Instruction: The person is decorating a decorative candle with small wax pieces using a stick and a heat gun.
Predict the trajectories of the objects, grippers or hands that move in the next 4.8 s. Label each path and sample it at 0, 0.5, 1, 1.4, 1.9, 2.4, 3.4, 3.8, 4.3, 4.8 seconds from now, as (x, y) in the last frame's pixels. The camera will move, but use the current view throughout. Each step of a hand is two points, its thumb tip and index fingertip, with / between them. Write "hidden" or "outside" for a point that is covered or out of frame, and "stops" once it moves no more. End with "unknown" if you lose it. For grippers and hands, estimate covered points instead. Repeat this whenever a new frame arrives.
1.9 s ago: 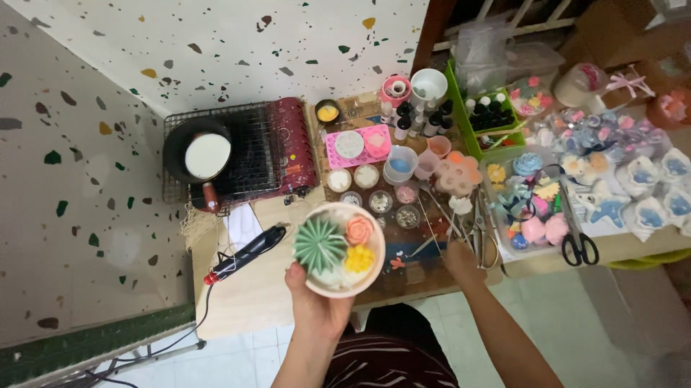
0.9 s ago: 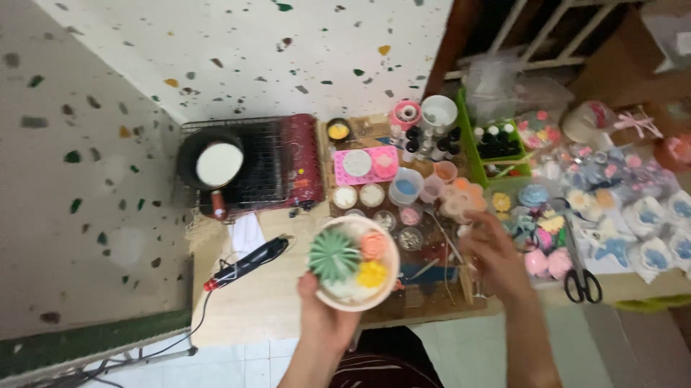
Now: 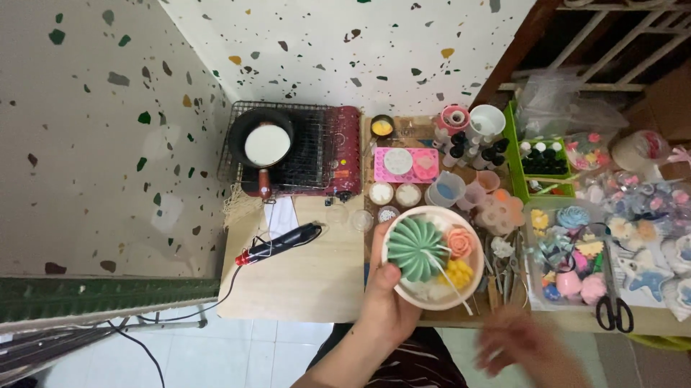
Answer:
round pale pink candle bowl: (432, 258) (434, 261) (432, 271) (434, 273) (439, 275) stops
green ribbed wax cactus: (416, 249) (419, 254) (418, 265) (420, 267) (427, 270) stops
peach wax rose: (459, 240) (459, 241) (458, 250) (460, 252) (466, 256) stops
yellow wax flower: (457, 274) (463, 272) (460, 280) (462, 284) (468, 286) stops
long thin wooden stick: (558, 292) (579, 345) (581, 340) (575, 355) (577, 355) (578, 348) (550, 364) (566, 360) (565, 357) (571, 347)
left hand: (391, 268)/(406, 225) (401, 278)/(403, 227) (401, 287)/(404, 235) (401, 288)/(405, 236) (410, 295)/(408, 239) (408, 292)/(413, 239) (407, 290)/(411, 237) stops
right hand: (487, 330)/(488, 337) (481, 303)/(499, 299) (466, 307)/(479, 299) (467, 310)/(485, 307) (475, 313)/(490, 308) (476, 319)/(482, 312) (468, 312)/(475, 306) (469, 311)/(476, 305) (471, 311)/(482, 304) (476, 313)/(489, 306)

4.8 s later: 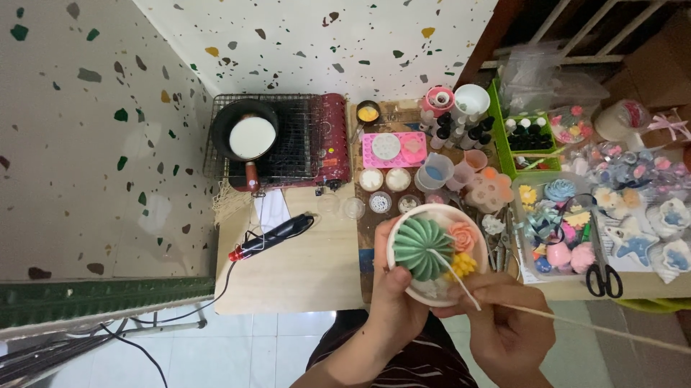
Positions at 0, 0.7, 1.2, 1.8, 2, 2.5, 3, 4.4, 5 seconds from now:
long thin wooden stick: (567, 320) (563, 340) (564, 337) (553, 337) (561, 334) (563, 329) (563, 314) (563, 316) (558, 330)
right hand: (472, 293)/(484, 284) (470, 299)/(488, 292) (466, 299)/(488, 289) (461, 296)/(477, 285) (462, 296)/(474, 285) (463, 294)/(476, 285) (462, 295)/(477, 283) (462, 290)/(468, 281) (464, 288)/(470, 283)

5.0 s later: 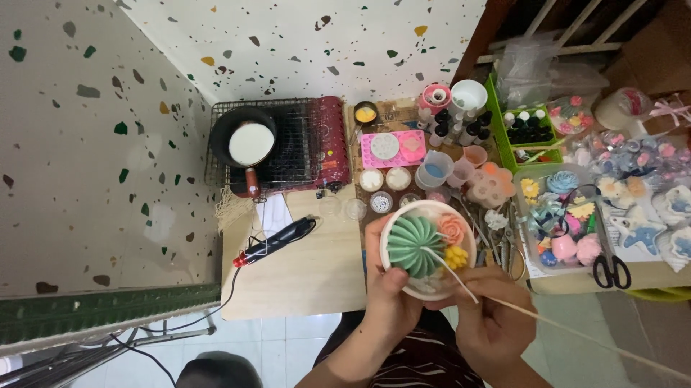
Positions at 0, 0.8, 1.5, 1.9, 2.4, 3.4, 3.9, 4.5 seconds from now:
long thin wooden stick: (556, 323) (564, 318) (553, 313) (558, 316) (553, 323) (542, 329) (550, 329) (549, 327)
right hand: (462, 286)/(467, 280) (469, 292)/(480, 283) (463, 291)/(480, 281) (455, 292)/(467, 282) (462, 287)/(471, 279) (458, 290)/(466, 283) (476, 292)/(491, 286) (456, 292)/(471, 284)

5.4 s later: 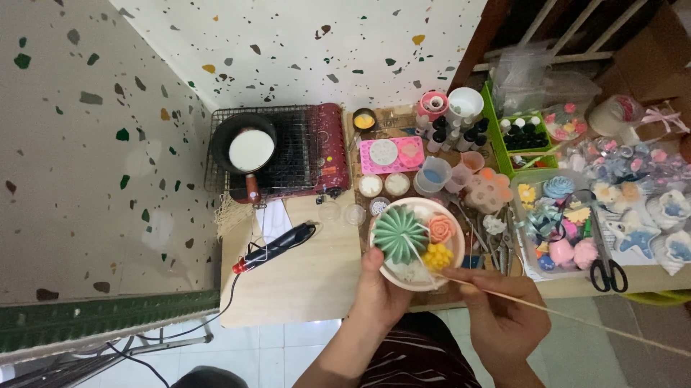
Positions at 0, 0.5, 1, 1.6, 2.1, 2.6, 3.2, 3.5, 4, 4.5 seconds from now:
round pale pink candle bowl: (417, 244) (407, 234) (389, 242) (378, 263) (342, 262) (338, 258) (342, 256) stops
green ribbed wax cactus: (399, 235) (391, 223) (372, 230) (367, 251) (339, 254) (336, 250) (342, 247) (342, 245) (343, 242) (376, 206)
peach wax rose: (441, 228) (430, 218) (413, 230) (395, 260) (361, 263) (342, 264) hidden hidden hidden (347, 259)
yellow wax flower: (437, 257) (426, 245) (403, 255) (390, 279) (340, 272) (336, 267) (340, 268) (340, 266) stops
long thin wooden stick: (553, 311) (529, 270) (454, 233) (457, 239) stops
left hand: (371, 252)/(407, 223) (365, 242)/(393, 214) (339, 241)/(380, 220) (315, 235)/(375, 230) (274, 277)/(268, 269) (268, 279)/(270, 287) (328, 284)/(318, 251) (343, 279)/(326, 238) (343, 276)/(327, 238) (340, 266)/(328, 237)
right hand: (470, 283)/(481, 279) (480, 265)/(489, 259) (454, 256)/(455, 254) (380, 315)/(367, 212) (329, 282)/(349, 237) (326, 274)/(346, 236) (333, 261)/(347, 236) (336, 258)/(346, 234) (333, 256)/(347, 230) (372, 210)/(373, 198)

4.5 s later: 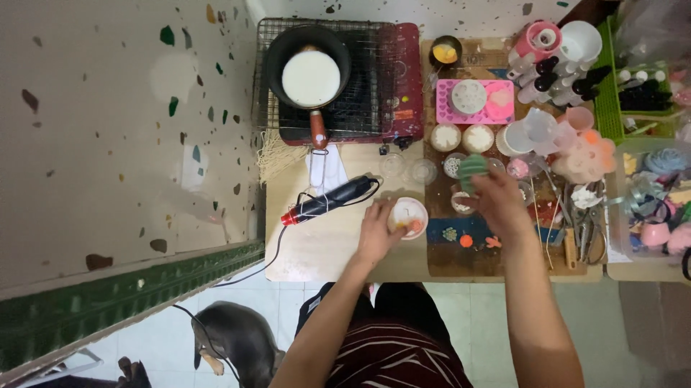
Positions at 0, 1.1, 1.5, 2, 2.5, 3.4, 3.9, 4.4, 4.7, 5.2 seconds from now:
green ribbed wax cactus: (473, 172) hidden hidden (439, 250) stops
peach wax rose: (416, 226) (418, 227) (419, 224) (492, 250) (499, 252) stops
yellow wax flower: (401, 228) (404, 232) (407, 231) (441, 253) (452, 247) (476, 234) stops
black heat gun with red end: (330, 200) (330, 200) (330, 200) (330, 200) (330, 200) (330, 200) (325, 197) (374, 262) (371, 305) (352, 308)
left hand: (406, 233)/(395, 200) (406, 243)/(401, 229) (405, 242)/(405, 225) (445, 260)/(437, 246) (490, 235)/(488, 218) (341, 214)/(341, 190) (352, 179)/(347, 168) (384, 276)/(367, 243) (375, 331)/(365, 309) (374, 325)/(345, 305)
right hand: (476, 179)/(470, 162) (414, 241)/(423, 224) (414, 236)/(425, 223) (483, 253)/(492, 252) (522, 271)/(533, 268) (450, 232)/(448, 234) (436, 262)/(437, 257) (382, 282)/(394, 242) (390, 297)/(387, 261) (382, 269)/(384, 224)

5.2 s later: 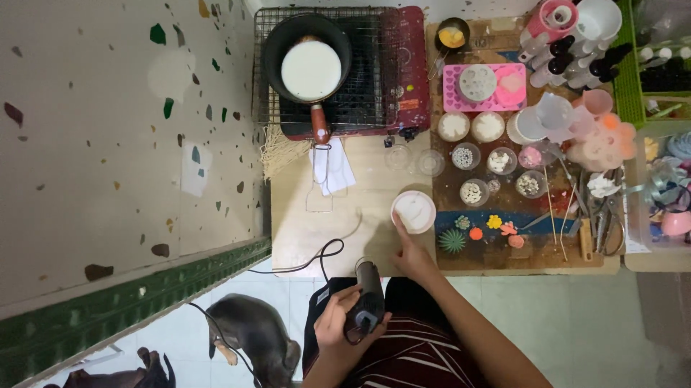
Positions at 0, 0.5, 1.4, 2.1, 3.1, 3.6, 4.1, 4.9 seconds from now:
black heat gun with red end: (366, 299) (369, 294) (365, 297) (365, 295) (371, 292) (420, 294) (407, 276) (400, 265)
left hand: (388, 315)/(358, 295) (389, 310)/(359, 292) (386, 309)/(355, 291) (385, 307)/(355, 288) (390, 304)/(361, 282) (433, 325)/(410, 293) (417, 305)/(402, 277) (412, 299)/(393, 269)
right hand: (395, 257)/(396, 211) (395, 248)/(401, 205) (415, 239)/(416, 228) (408, 247)/(396, 218) (411, 237)/(412, 225) (421, 295)/(418, 269) (412, 273)/(406, 251) (402, 263)/(398, 243)

